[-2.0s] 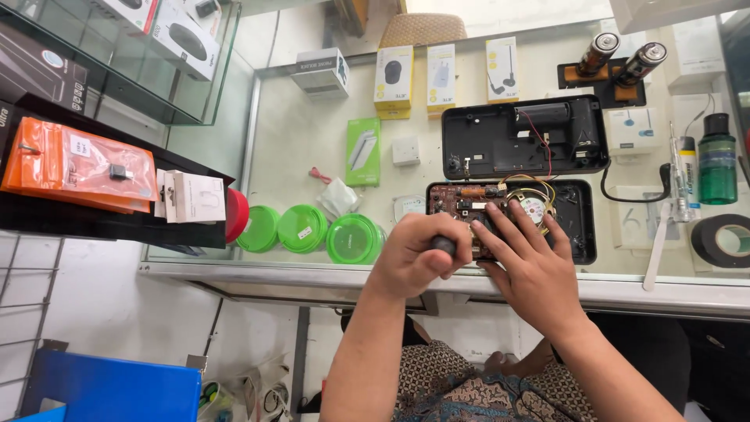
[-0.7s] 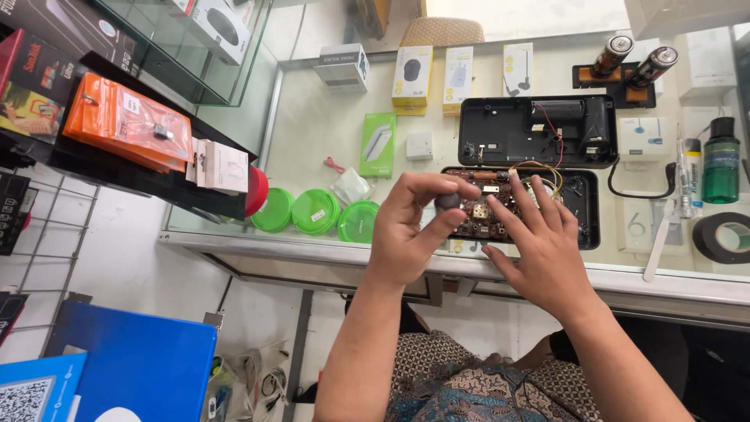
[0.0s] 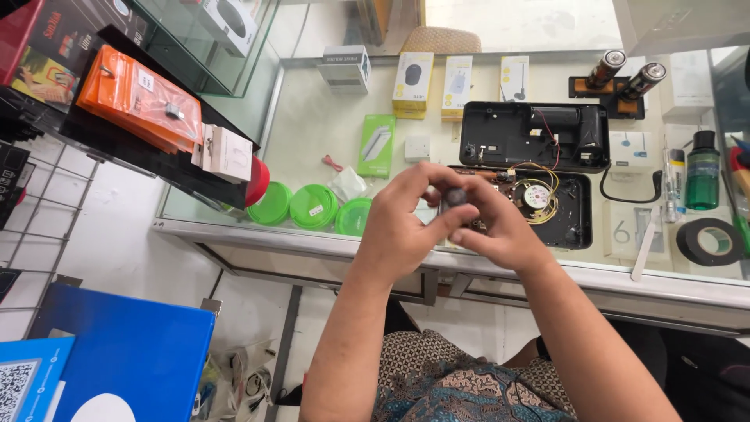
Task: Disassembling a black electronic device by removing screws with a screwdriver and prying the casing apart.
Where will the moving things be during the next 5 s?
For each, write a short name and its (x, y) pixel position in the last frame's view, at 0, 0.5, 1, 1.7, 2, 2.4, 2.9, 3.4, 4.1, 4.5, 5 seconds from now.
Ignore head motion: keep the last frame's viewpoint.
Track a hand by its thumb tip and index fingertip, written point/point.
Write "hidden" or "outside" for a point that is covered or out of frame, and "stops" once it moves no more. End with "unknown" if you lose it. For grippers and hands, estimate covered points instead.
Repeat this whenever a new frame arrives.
gray-handled screwdriver: (454, 199) (450, 200) (442, 195) (445, 178) (444, 186) (454, 185) (445, 195) (447, 189) (445, 181) stops
left hand: (476, 209)/(462, 177) (477, 211)/(451, 184) (485, 207)/(447, 181) (446, 179)/(463, 148) (489, 201)/(463, 164) (474, 192)/(443, 175) (483, 199)/(448, 181) (485, 202)/(447, 154) (464, 189)/(460, 162) (449, 184)/(457, 150) (451, 195)/(456, 154)
right hand: (444, 239)/(441, 190) (432, 223)/(437, 194) (442, 218)/(448, 198) (453, 197)/(433, 200) (448, 205)/(449, 201) (433, 223)/(442, 188) (445, 217)/(450, 195) (445, 210)/(443, 193) (449, 212)/(439, 206) (453, 201)/(452, 212) (450, 202)/(438, 206)

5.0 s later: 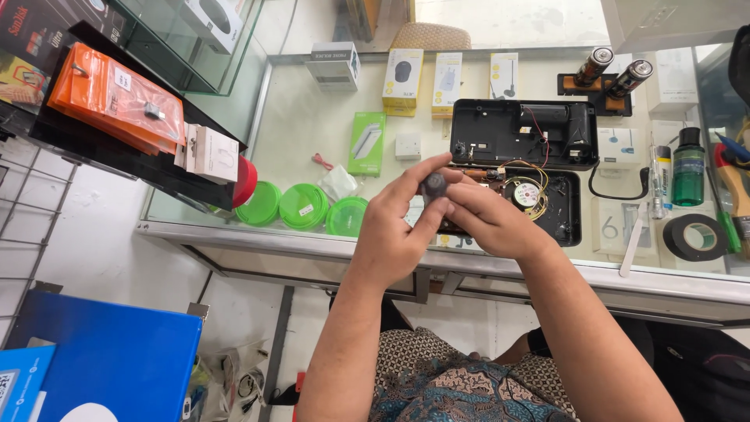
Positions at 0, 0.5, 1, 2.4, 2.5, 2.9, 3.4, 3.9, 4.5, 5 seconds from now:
gray-handled screwdriver: (434, 186) (424, 191) (430, 200) (353, 249) (351, 248) (396, 249) (416, 245) (320, 223) (326, 209) (330, 208)
small round metal magnet: hidden hidden hidden (383, 252) (391, 257) hidden hidden hidden (384, 198) (384, 189)
left hand: (443, 199)/(448, 158) (469, 187)/(454, 172) (455, 206)/(422, 190) (279, 225)/(301, 244) (280, 211)/(307, 233) (336, 203)/(366, 203) (420, 249)/(437, 249) (302, 207)/(326, 215) (314, 195)/(332, 200) (320, 194)/(333, 200)
right hand: (442, 205)/(430, 209) (437, 234)/(454, 219) (441, 226)/(441, 212) (444, 229)/(436, 222) (455, 230)/(437, 231) (425, 266)/(422, 294) (447, 279)/(444, 298) (443, 302)/(439, 324) (376, 197)/(377, 194) (381, 187)/(379, 179)

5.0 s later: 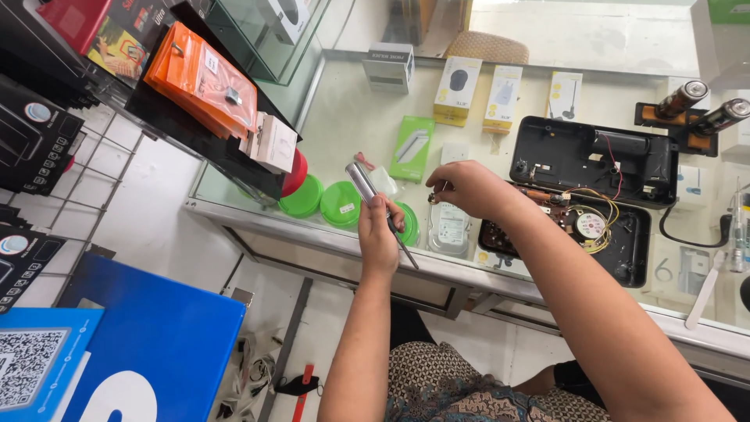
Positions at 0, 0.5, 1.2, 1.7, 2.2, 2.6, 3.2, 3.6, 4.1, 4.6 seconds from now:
gray-handled screwdriver: (383, 212) (381, 211) (391, 215) (385, 214) (385, 214) (381, 215) (388, 214) (389, 215) (390, 216) (417, 202)
black radio back cover: (593, 162) (593, 162) (593, 162) (593, 162) (593, 162) (593, 162) (592, 163) (590, 157) (575, 130) (582, 163)
left hand: (375, 197)/(387, 205) (376, 198)/(391, 210) (390, 202)/(395, 211) (384, 199)/(393, 214) (386, 201)/(393, 212) (371, 202)/(389, 208) (384, 200)/(396, 207) (387, 200)/(397, 209) (389, 202)/(398, 210) (438, 209)/(433, 213)
right hand: (437, 198)/(434, 189) (445, 211)/(446, 199) (635, 233)/(645, 236) (525, 243)/(531, 237) (441, 196)/(440, 196) (475, 248)/(476, 245) (683, 177)/(679, 184) (681, 171)/(678, 168) (672, 152)/(667, 145) (672, 192)/(671, 188)

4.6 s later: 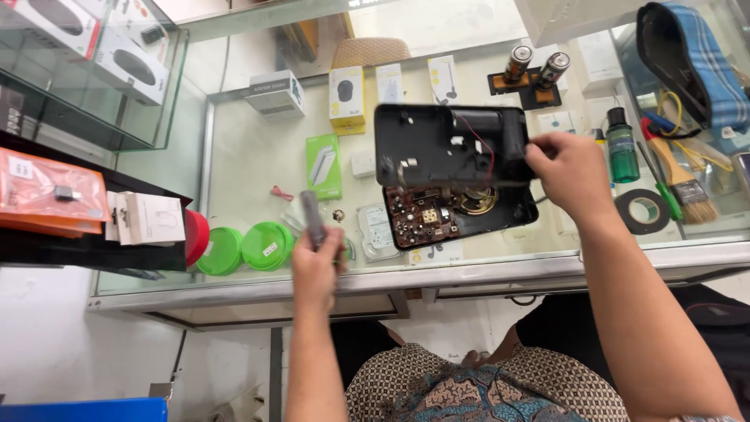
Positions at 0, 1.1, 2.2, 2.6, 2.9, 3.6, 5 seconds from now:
gray-handled screwdriver: (315, 229) (358, 263) (366, 273) (363, 275) (364, 274) (368, 289) (359, 127)
black radio half with circuit board: (461, 211) (443, 280) (460, 282) (458, 285) (448, 287) (459, 283) (446, 154)
black radio back cover: (452, 145) (446, 240) (452, 239) (440, 242) (425, 251) (446, 239) (448, 96)
left hand: (337, 228)/(334, 233) (376, 267)/(377, 270) (382, 276)/(381, 288) (378, 278)/(376, 288) (376, 280)/(370, 270) (396, 294)/(377, 276) (379, 128)/(378, 135)
right hand: (527, 151)/(527, 146) (528, 217)/(520, 216) (400, 164)/(394, 165) (370, 178)/(371, 182) (338, 215)/(343, 216) (525, 172)/(523, 169) (531, 110)/(530, 97)

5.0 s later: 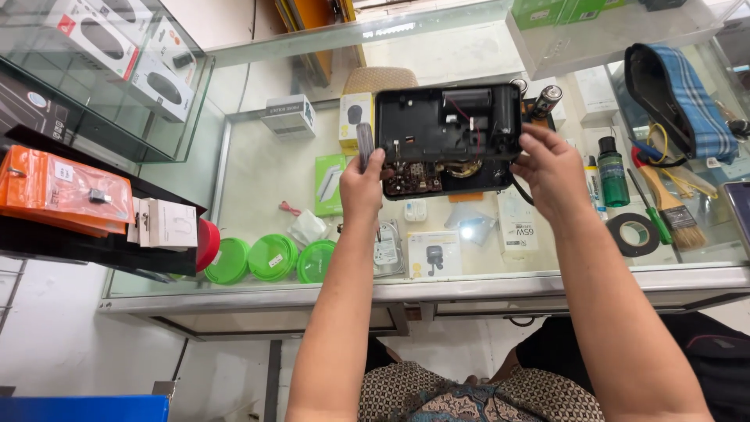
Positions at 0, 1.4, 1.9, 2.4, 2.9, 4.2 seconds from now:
gray-handled screwdriver: (364, 149) (396, 200) (420, 250) (411, 259) (411, 247) (355, 291)
black radio half with circuit board: (445, 176) (447, 196) (444, 225) (433, 227) (428, 214) (428, 210)
black radio back cover: (448, 123) (563, 209) (537, 206) (522, 214) (506, 206) (497, 209)
left hand: (382, 151)/(382, 157) (407, 212)/(395, 190) (438, 261)/(410, 264) (436, 267)/(404, 275) (438, 254)/(405, 260) (361, 277)/(366, 287)
right hand: (523, 137)/(523, 126) (534, 274)/(553, 249) (522, 268)/(534, 248) (511, 278)/(528, 258) (522, 267)/(553, 244) (351, 240)/(344, 233)

